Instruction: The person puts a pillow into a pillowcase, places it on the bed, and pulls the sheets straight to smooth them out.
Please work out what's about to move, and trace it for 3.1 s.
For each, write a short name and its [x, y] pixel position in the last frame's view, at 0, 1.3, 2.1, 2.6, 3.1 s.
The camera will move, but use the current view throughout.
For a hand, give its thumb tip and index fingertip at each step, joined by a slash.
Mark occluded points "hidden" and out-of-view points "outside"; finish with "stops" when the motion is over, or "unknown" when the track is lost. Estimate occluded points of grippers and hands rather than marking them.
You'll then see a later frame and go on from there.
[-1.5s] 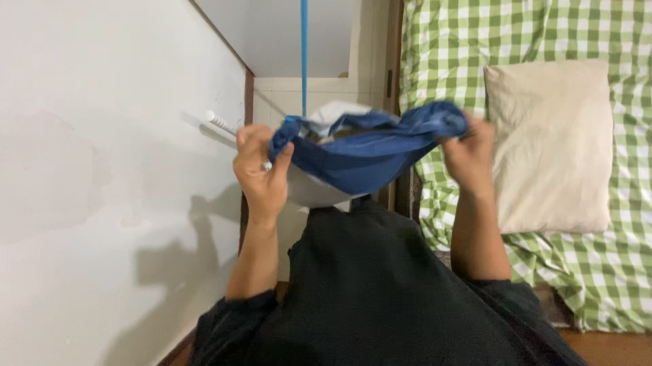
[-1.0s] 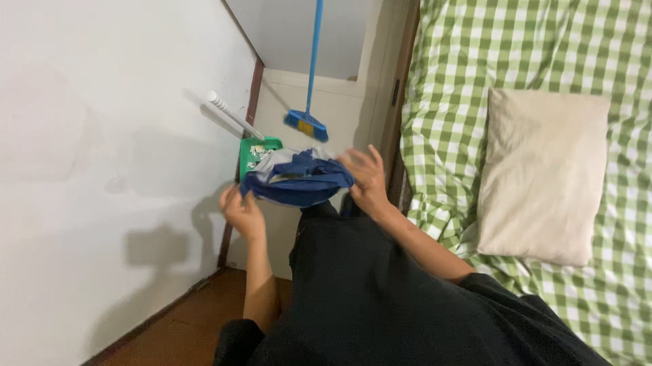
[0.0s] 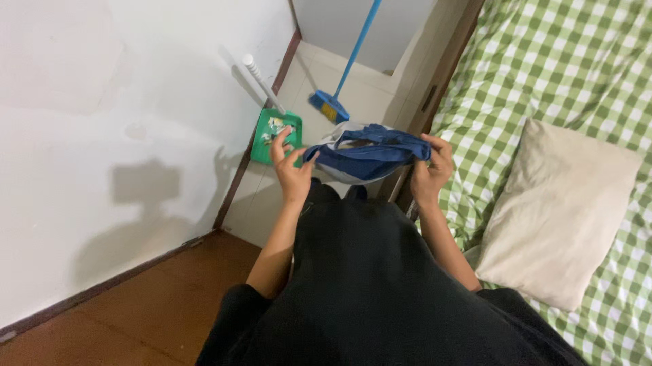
grey and blue bolster pillow: [364, 154] [377, 189] [373, 203] stops
left hand: [317, 154]/[310, 150] [345, 207]/[342, 197] [346, 204]/[346, 203] [341, 200]/[340, 197] [332, 203]/[327, 201]
right hand: [415, 146]/[416, 141] [420, 187]/[420, 183] [406, 200]/[405, 184] [405, 187]/[406, 185] [414, 218]/[417, 211]

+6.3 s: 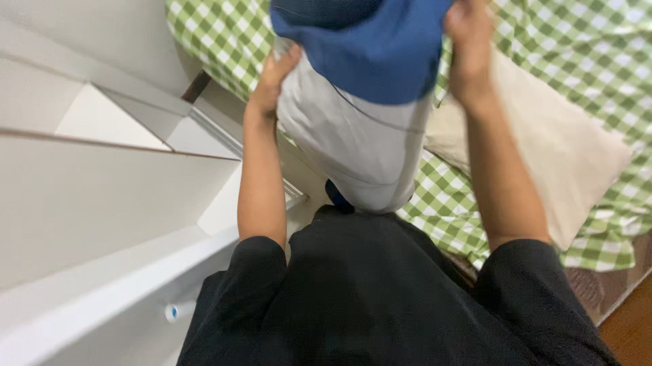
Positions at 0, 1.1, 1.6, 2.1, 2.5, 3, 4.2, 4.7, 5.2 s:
grey and blue bolster pillow: [357, 97] [330, 78] [337, 74] [368, 71] stops
cream pillow: [545, 153] [545, 153] [545, 153] [545, 153] [545, 153] [539, 136] [484, 131] [537, 147] [563, 203]
green checkered pillowcase: hidden [509, 247] [509, 247] [509, 247] [509, 247] [509, 247] [517, 243] [522, 290] [551, 274]
left hand: [294, 49]/[301, 25] [350, 171]/[342, 146] [336, 178]/[338, 151] [351, 177]/[348, 174] [423, 187]/[418, 187] [456, 196]/[457, 179] [420, 131]/[411, 123] [448, 125]/[443, 119] [458, 256]/[469, 231]
right hand: [458, 19]/outside [365, 170]/[370, 147] [377, 180]/[381, 155] [433, 220]/[446, 214] [477, 248]/[487, 244] [548, 202]/[559, 202] [522, 255]/[527, 254] [528, 306]/[518, 308] [554, 304]/[544, 293]

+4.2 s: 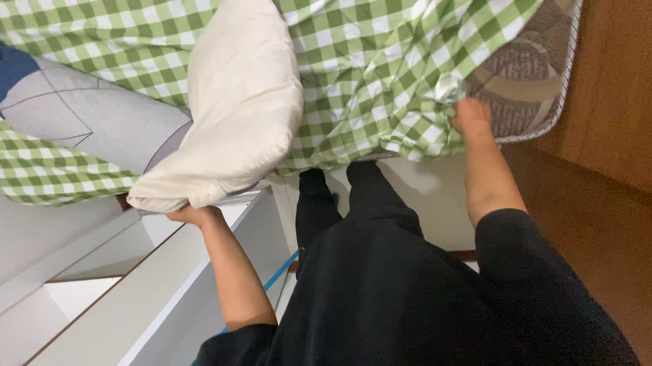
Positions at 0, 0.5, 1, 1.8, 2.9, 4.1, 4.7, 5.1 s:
cream pillow: [234, 107] [263, 107] [326, 191] outside stops
green checkered pillowcase: [428, 122] [452, 186] [453, 165] [359, 175] [391, 213] [407, 244] [381, 198] [386, 186]
left hand: [182, 179]/[169, 178] [183, 160]/[182, 148] [366, 205]/[361, 168] [328, 175]/[333, 154] [277, 182]/[284, 177] [282, 206]/[285, 196] [410, 258]/[400, 193] [373, 235]/[370, 196]
right hand: [449, 120]/[457, 110] [476, 188]/[472, 191] [491, 180]/[479, 169] [417, 203]/[415, 178] [526, 190]/[523, 192] [594, 187]/[597, 176] [358, 232]/[360, 210] [414, 221]/[391, 194]

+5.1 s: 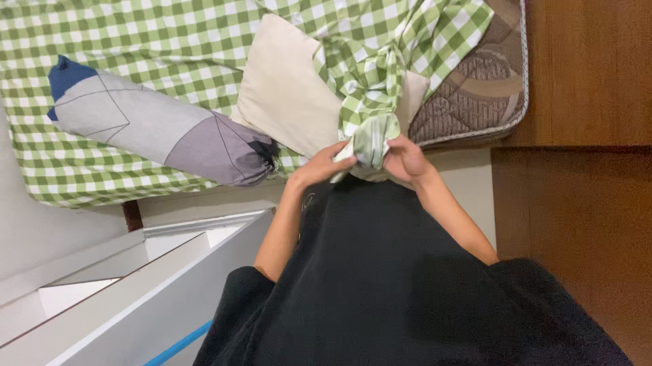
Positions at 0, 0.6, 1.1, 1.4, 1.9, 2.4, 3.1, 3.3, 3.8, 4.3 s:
green checkered pillowcase: [362, 97] [365, 99] [366, 92] [362, 107] [353, 109] [363, 114] [367, 119] [374, 133] [399, 114] [375, 103]
left hand: [357, 159]/[354, 139] [323, 126]/[301, 108] [346, 137]/[351, 126] [334, 139]/[350, 126] [331, 136]/[349, 132] [336, 140]/[347, 152] [286, 138]/[312, 133] [305, 149]/[323, 148] [371, 149]/[372, 139] [365, 142]/[368, 127]
right hand: [388, 140]/[369, 124] [411, 127]/[387, 98] [414, 132]/[386, 89] [395, 141]/[384, 109] [383, 143]/[378, 138] [368, 157]/[365, 129] [452, 100]/[446, 97] [466, 119]/[467, 118] [476, 119]/[465, 120] [415, 138]/[413, 106]

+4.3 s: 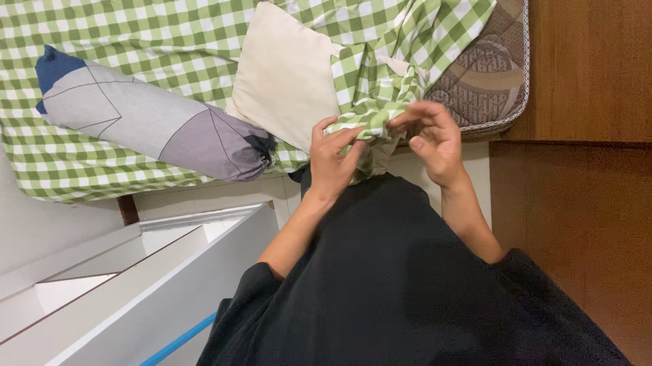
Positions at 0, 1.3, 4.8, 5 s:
green checkered pillowcase: [375, 100] [374, 99] hidden [58, 85]
left hand: [364, 140]/[367, 125] [358, 136]/[356, 135] unknown
right hand: [415, 136]/[414, 103] [397, 133]/[403, 135] unknown

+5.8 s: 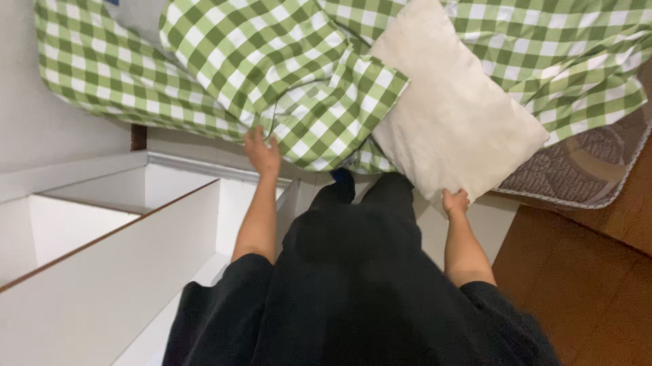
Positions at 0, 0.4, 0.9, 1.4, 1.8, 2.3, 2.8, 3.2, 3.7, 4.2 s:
cream pillow: [453, 107] [448, 109] [444, 106] [461, 89] [482, 98] [370, 130] [340, 152] [330, 152] [326, 158] [340, 156]
green checkered pillowcase: [290, 76] [275, 75] [282, 76] [277, 63] [273, 74] [242, 65] [234, 81] [247, 86] [237, 81] [242, 90]
left hand: [274, 140]/[263, 130] [271, 137]/[261, 138] [269, 144]/[262, 145] [270, 145]/[262, 145] [284, 154]/[279, 154] [286, 151]/[276, 147] [285, 153]/[263, 147] [272, 153]/[258, 147] [247, 133]/[242, 129] [262, 134]/[260, 129]
right hand: [440, 186]/[460, 188] [386, 163]/[397, 138] [407, 154]/[407, 153] [499, 121]/[502, 121] [564, 144]/[562, 141] [454, 158]/[455, 154] [367, 153]/[368, 142] [318, 77]/[334, 45] [303, 140]/[299, 128] [274, 152]/[275, 119]

